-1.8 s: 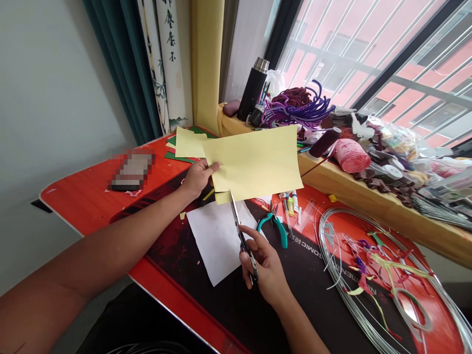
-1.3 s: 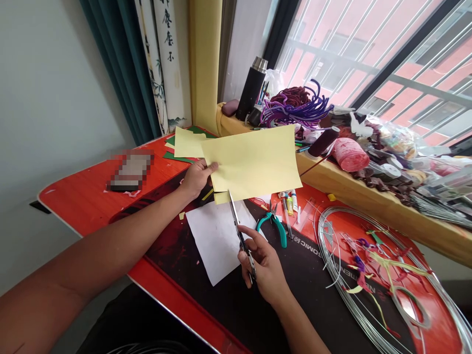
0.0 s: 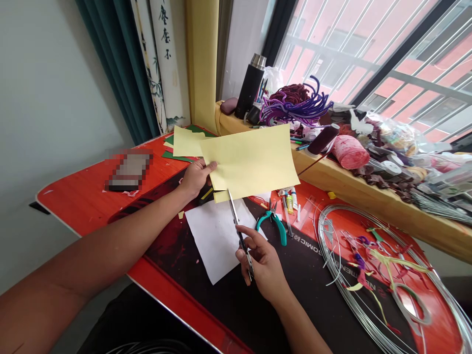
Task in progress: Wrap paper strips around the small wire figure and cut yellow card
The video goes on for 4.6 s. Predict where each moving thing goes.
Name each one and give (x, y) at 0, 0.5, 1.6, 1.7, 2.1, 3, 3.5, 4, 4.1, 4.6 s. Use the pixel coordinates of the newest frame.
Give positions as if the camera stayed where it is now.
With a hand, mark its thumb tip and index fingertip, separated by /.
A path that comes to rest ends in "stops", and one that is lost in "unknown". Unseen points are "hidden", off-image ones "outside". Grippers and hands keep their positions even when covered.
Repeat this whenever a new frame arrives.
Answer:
large yellow card sheet: (251, 160) (250, 160) (244, 148) (249, 154) (242, 149) (248, 158) (249, 158) (257, 163) (260, 168) (267, 174)
black-handled scissors: (240, 237) (240, 237) (243, 236) (248, 236) (276, 218) (291, 222) (288, 226) (295, 245) stops
small yellow card piece: (221, 197) (221, 196) (222, 188) (220, 193) (220, 188) (223, 194) (225, 195) (228, 200) (229, 204) (230, 210)
left hand: (221, 163)/(218, 165) (221, 163)/(217, 165) (215, 156)/(210, 159) (216, 157)/(212, 158) (215, 156)/(210, 159) (222, 161)/(217, 159) (224, 162)/(219, 161) (226, 165)/(223, 167) (229, 167)/(226, 168) (233, 171)/(231, 172)
right hand: (234, 247)/(234, 228) (233, 249)/(233, 228) (233, 251)/(233, 229) (234, 249)/(236, 227) (258, 232)/(263, 214) (277, 237)/(280, 221) (280, 249)/(281, 227) (270, 240)/(266, 232) (252, 237)/(251, 228) (232, 213)/(239, 229)

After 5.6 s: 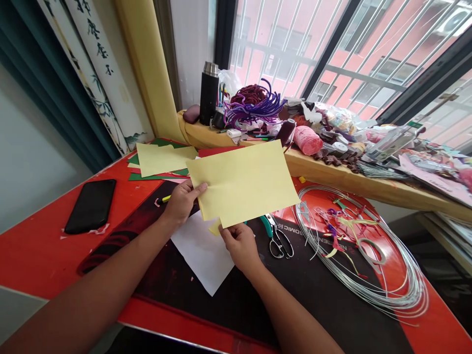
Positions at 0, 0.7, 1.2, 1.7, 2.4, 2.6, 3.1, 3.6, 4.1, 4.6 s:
large yellow card sheet: (246, 183) (252, 178) (244, 156) (174, 132) (170, 158) (170, 160) (173, 171) stops
small yellow card piece: (215, 227) (223, 228) (222, 227) (220, 228) (222, 226) (222, 225) (223, 224) (231, 217) stops
left hand: (212, 184)/(211, 181) (217, 196)/(217, 187) (209, 188)/(208, 176) (167, 168)/(160, 157) (171, 169)/(174, 166) (177, 172)/(186, 170) (200, 179)/(203, 180) (232, 226)/(229, 222) (229, 213)/(223, 216) (228, 211)/(222, 214)
right hand: (220, 226)/(232, 241) (225, 223)/(235, 238) (224, 225)/(225, 233) (223, 225)/(224, 234) (225, 222)/(225, 231) (226, 221)/(226, 230) (227, 220)/(227, 229) (236, 215)/(233, 222) (233, 216)/(232, 223) (232, 216)/(229, 225)

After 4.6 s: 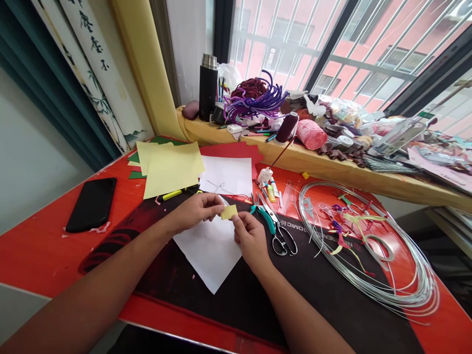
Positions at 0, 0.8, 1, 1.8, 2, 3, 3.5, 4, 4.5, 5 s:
small yellow card piece: (229, 212) (229, 217) (228, 217) (228, 216) (228, 216) (220, 201) (225, 207) (228, 213) stops
left hand: (229, 208)/(223, 212) (227, 219)/(220, 220) (228, 218)/(220, 220) (227, 214)/(219, 216) (226, 213)/(218, 215) (220, 198)/(212, 202) (226, 202)/(214, 209) (230, 205)/(219, 214) stops
right hand: (233, 214)/(231, 223) (233, 214)/(232, 224) (232, 214)/(232, 224) (233, 214)/(233, 225) (233, 214)/(233, 225) (232, 214)/(228, 222) (231, 217)/(226, 219) (225, 224)/(227, 216) (230, 220)/(227, 223) (228, 221)/(227, 220)

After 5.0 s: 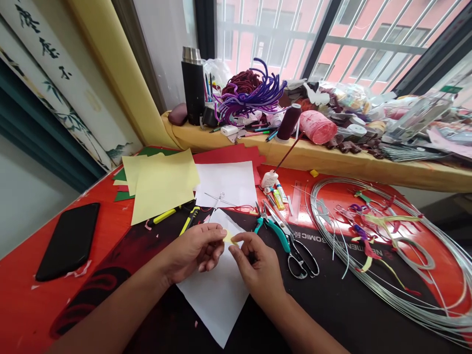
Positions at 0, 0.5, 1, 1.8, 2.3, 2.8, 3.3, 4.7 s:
small yellow card piece: (229, 239) (236, 236) (230, 241) (234, 250) (233, 247) (234, 250) (234, 248) (232, 239)
left hand: (233, 229)/(220, 241) (238, 233)/(232, 234) (233, 232)/(228, 241) (234, 240)/(231, 246) (231, 238)/(227, 245) (231, 240)/(225, 248) (231, 238)/(227, 249) (229, 237)/(225, 244)
right hand: (232, 246)/(231, 244) (242, 236)/(241, 242) (240, 237)/(237, 238) (238, 240)/(238, 247) (238, 240)/(237, 247) (236, 242)/(237, 251) (237, 243)/(238, 251) (235, 240)/(235, 247)

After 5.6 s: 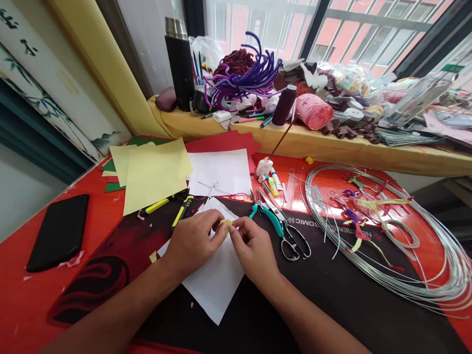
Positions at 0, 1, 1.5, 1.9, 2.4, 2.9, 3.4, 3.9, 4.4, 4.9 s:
small yellow card piece: (226, 224) (226, 224) (226, 224) (228, 228) (228, 234) (226, 233) (226, 227) (226, 231) (227, 224) (225, 224)

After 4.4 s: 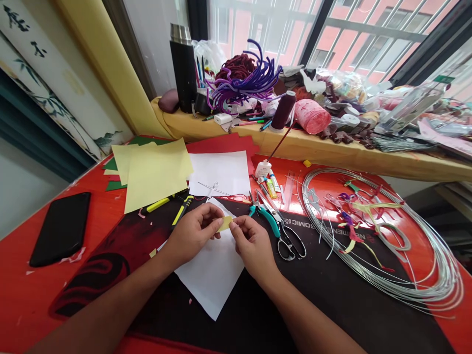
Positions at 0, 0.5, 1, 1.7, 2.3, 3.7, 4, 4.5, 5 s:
left hand: (225, 219)/(222, 221) (228, 225)/(225, 223) (225, 225)/(223, 222) (225, 224)/(222, 222) (221, 224)/(225, 226) (230, 224)/(227, 226) (231, 226)/(227, 225) (229, 221)/(223, 220) (229, 220)/(226, 223)

